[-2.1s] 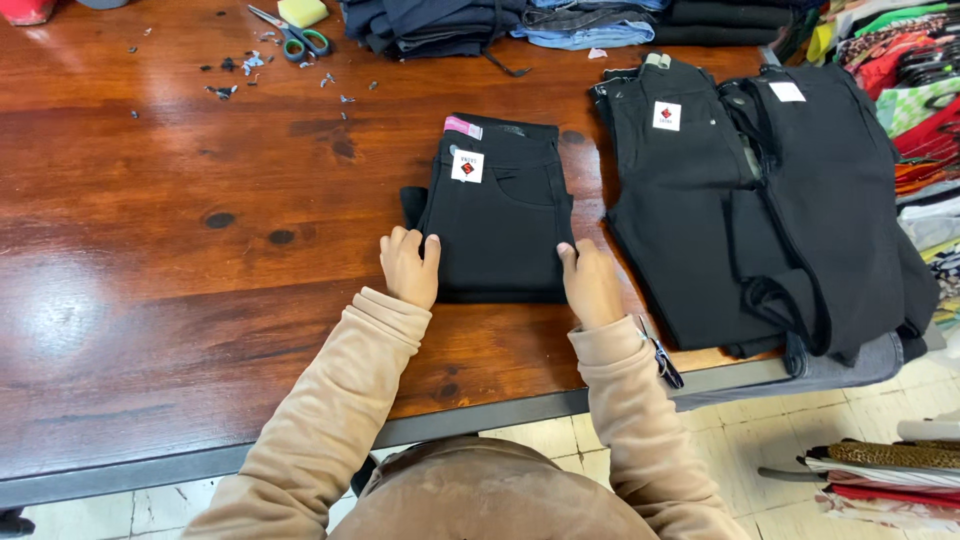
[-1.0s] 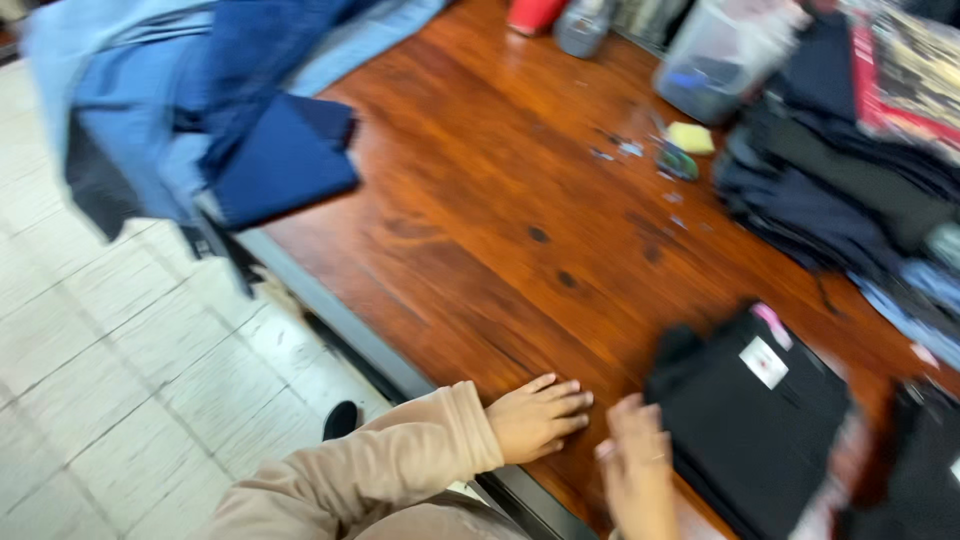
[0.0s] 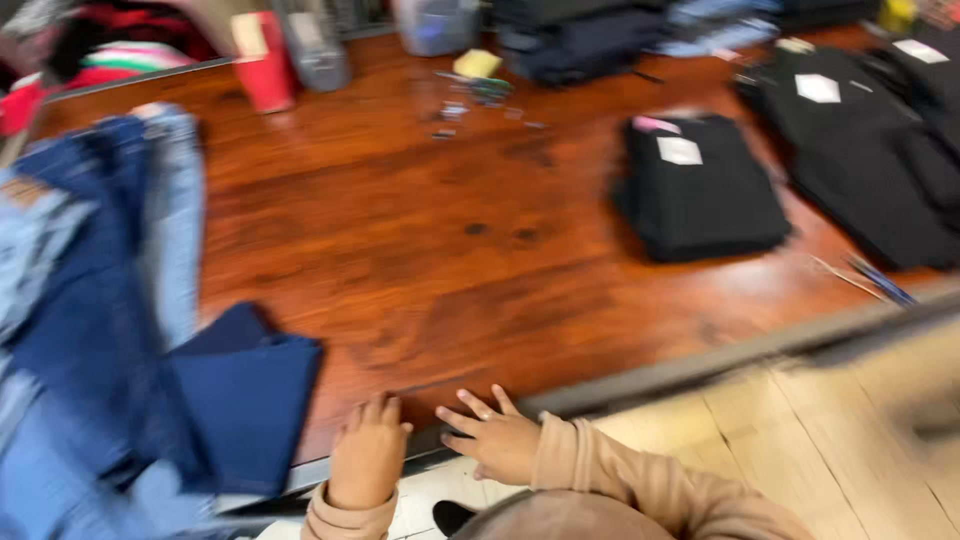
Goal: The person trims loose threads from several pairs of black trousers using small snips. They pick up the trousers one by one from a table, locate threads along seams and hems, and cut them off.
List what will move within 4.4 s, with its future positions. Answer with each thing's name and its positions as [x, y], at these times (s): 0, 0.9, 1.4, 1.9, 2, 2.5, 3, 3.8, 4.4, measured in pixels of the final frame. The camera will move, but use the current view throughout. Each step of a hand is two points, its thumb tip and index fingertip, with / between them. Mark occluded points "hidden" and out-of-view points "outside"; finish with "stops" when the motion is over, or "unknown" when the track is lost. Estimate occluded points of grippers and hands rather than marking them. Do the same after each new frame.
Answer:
black trousers: [922, 83] [922, 83] [953, 137] outside outside outside [775, 491] [801, 533] [734, 505]
left hand: [408, 433]/[396, 403] [942, 404]/[933, 383] outside outside outside outside outside outside outside
right hand: [481, 477]/[444, 436] [939, 398]/[940, 400] outside outside outside outside [944, 516]/[930, 519] [955, 435]/outside [875, 436]/[866, 430]

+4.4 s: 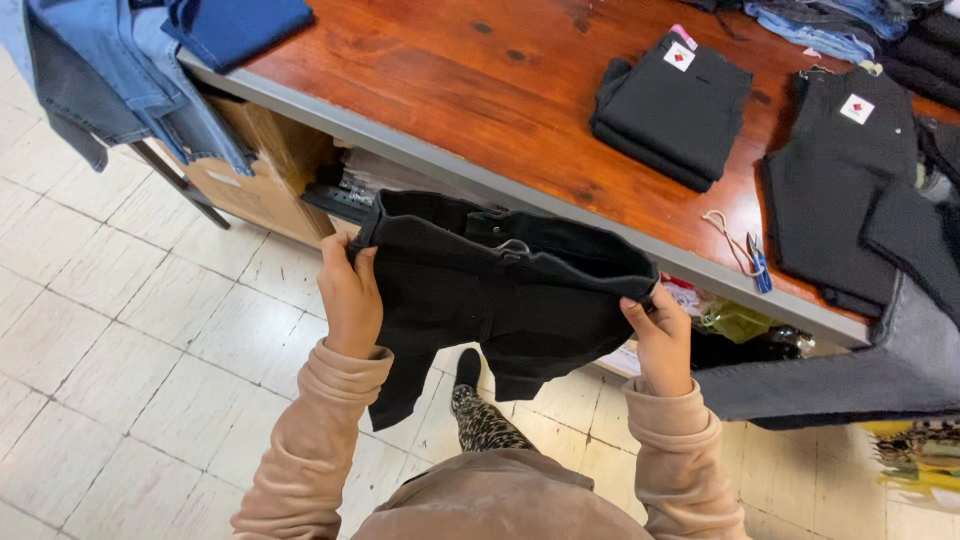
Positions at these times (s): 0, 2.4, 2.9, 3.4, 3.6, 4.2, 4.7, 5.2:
black trousers: [498, 297] [461, 103] [463, 140] [456, 127] [455, 132] [458, 138] [458, 138] [465, 144]
blue thread snips with string loop: [758, 262] [572, 37] [562, 28] [494, 33] [490, 31] [496, 26] [514, 14] hidden
left hand: [364, 246]/[356, 243] [443, 122]/[451, 113] [493, 77]/[495, 70] [495, 71]/[496, 71] [496, 76]/[497, 76] [498, 85]/[498, 84] [497, 82]/[498, 80] [445, 72]/[451, 63]
right hand: [626, 294]/[625, 288] [584, 82]/[588, 68] [566, 57]/[567, 77] [497, 72]/[506, 58] [494, 71]/[499, 58] [499, 64]/[502, 55] [514, 55]/[518, 44] [515, 84]/[524, 83]

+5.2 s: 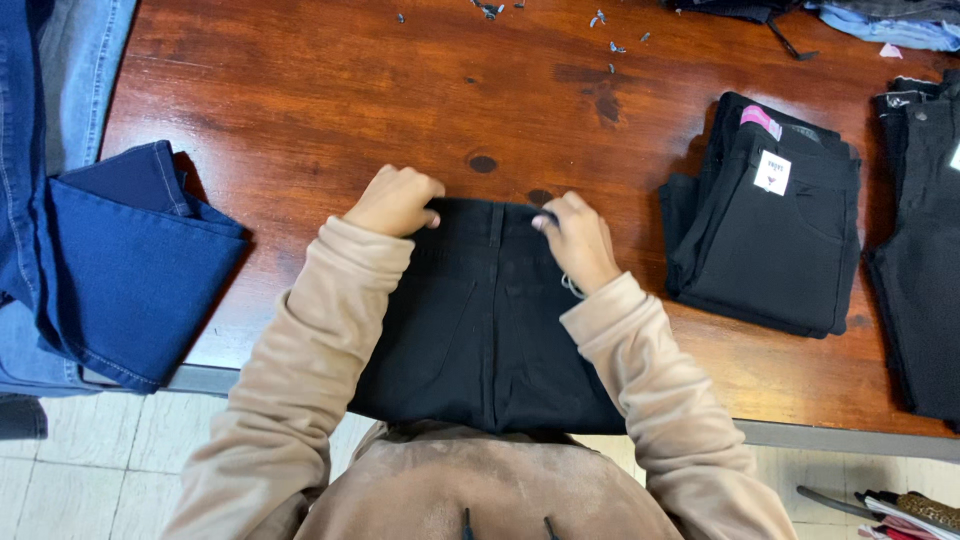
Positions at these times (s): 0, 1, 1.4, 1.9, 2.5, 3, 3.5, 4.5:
blue thread snips with string loop: hidden hidden [493, 263] [510, 247] [503, 252] [502, 252] [501, 252] [542, 226]
left hand: [436, 220]/[439, 201] [489, 263]/[474, 260] [486, 255]/[475, 257] [478, 253]/[468, 254] [476, 252]/[464, 253] [476, 240]/[467, 251] [477, 261]/[469, 257] [450, 206]/[454, 181]
right hand: [536, 220]/[545, 211] [541, 255]/[522, 225] [500, 265]/[498, 256] [517, 253]/[515, 240] [511, 255]/[508, 249] [513, 254]/[508, 248] [512, 254]/[506, 246] [554, 230]/[544, 228]

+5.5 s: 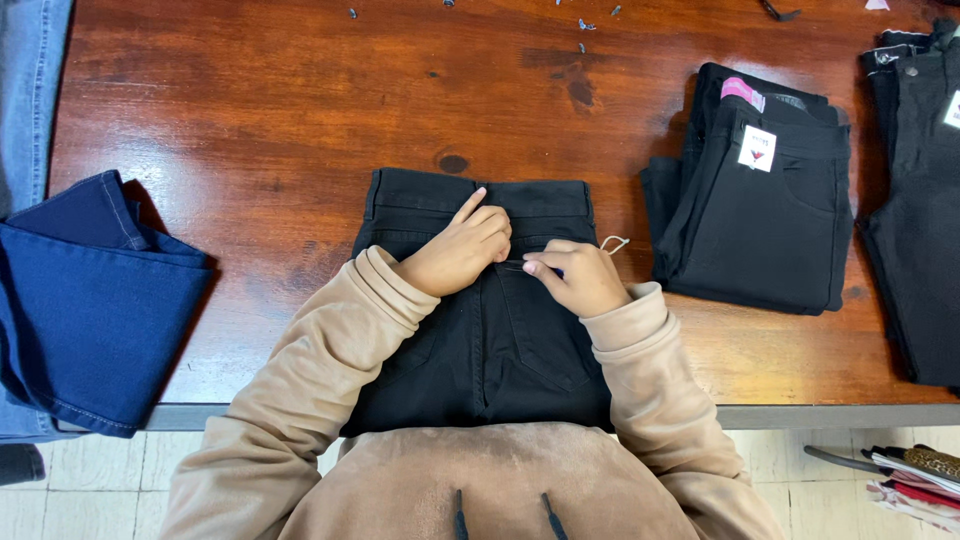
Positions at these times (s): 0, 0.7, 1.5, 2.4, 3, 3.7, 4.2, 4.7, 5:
black trousers: [480, 312] [478, 315] [458, 309] [474, 310] [484, 307] [488, 329] stops
blue thread snips with string loop: [521, 266] [539, 268] [516, 270] [690, 270] [697, 255] [599, 247] [593, 268] [598, 262] [634, 266]
left hand: [508, 250]/[501, 251] [409, 185]/[438, 91] [386, 238]/[378, 224] [390, 186]/[386, 185] [495, 190]/[499, 180] [571, 228]/[560, 228] [553, 250]/[562, 228] [571, 263]/[575, 270] [571, 247]/[577, 253]
right hand: [527, 261]/[525, 261] [517, 269]/[522, 260] [501, 277]/[498, 264] [648, 251]/[654, 248] [669, 249]/[660, 243] [577, 243]/[585, 238] [586, 255]/[578, 265] [585, 253]/[573, 272] [644, 278]/[613, 232]

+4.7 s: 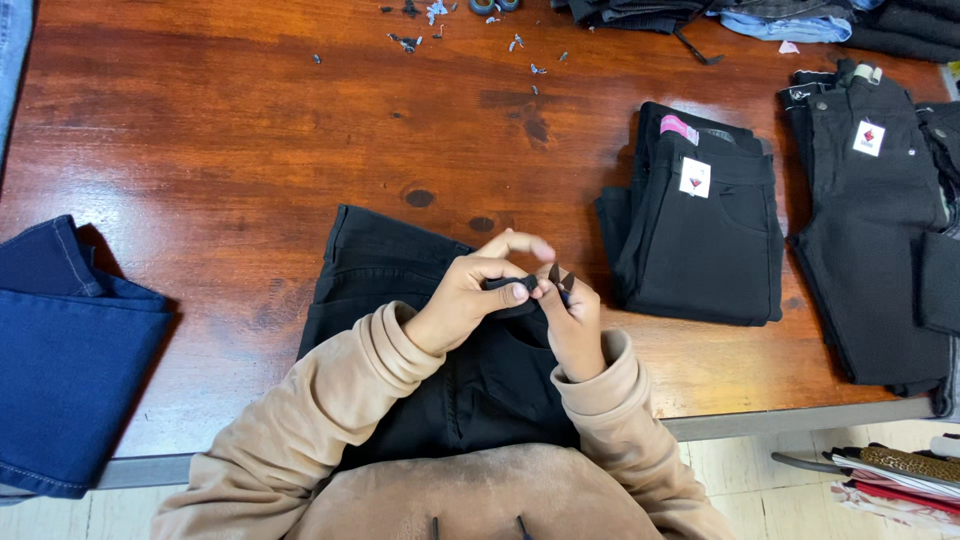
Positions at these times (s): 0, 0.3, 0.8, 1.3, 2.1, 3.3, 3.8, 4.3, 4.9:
black trousers: [454, 357] [455, 354] [448, 341] [437, 337] [437, 336] [442, 347] [435, 343] [444, 362] [454, 380]
blue thread snips with string loop: [559, 285] [591, 287] [556, 296] [556, 292] [582, 282] [491, 263] [552, 290] [595, 302] [560, 375]
left hand: [534, 287]/[538, 294] [533, 272]/[539, 277] [537, 283]/[542, 288] [537, 283]/[542, 289] [536, 285]/[543, 283] [465, 245]/[469, 233] [385, 256]/[402, 233] [459, 301]/[453, 304] [498, 336]/[501, 329]
right hand: [547, 277]/[537, 295] [600, 297]/[571, 256] [541, 294]/[544, 285] [546, 288]/[547, 286] [554, 282]/[556, 250] [485, 262]/[489, 270] [531, 282]/[526, 299] [572, 304]/[577, 307] [512, 366]/[536, 380]

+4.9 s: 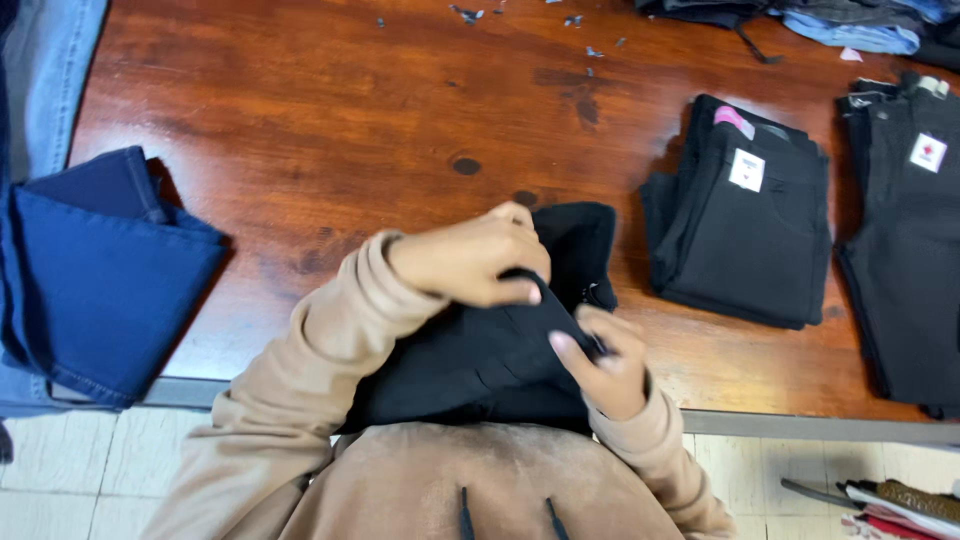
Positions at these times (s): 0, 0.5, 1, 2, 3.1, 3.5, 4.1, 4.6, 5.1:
black trousers: [487, 342] [491, 348] [491, 304] [491, 307] [489, 308] [490, 308] [492, 303] [498, 299] [481, 254]
blue thread snips with string loop: [595, 345] [620, 388] [670, 355] [648, 344] [492, 276] [492, 276] [597, 293] [717, 328] [596, 199]
left hand: [540, 298]/[542, 293] [514, 273]/[535, 287] [380, 142]/[411, 138] [352, 304]/[340, 287] [473, 282]/[472, 285] [474, 283]/[471, 286] [420, 267]/[417, 245] [342, 265]/[329, 264] [364, 176]/[347, 154]
right hand: [549, 332]/[570, 349] [582, 377]/[616, 393] [642, 333]/[638, 324] [627, 334]/[639, 336] [499, 282]/[497, 265] [501, 281]/[500, 263] [572, 288]/[584, 298] [652, 303]/[687, 345] [592, 203]/[601, 217]

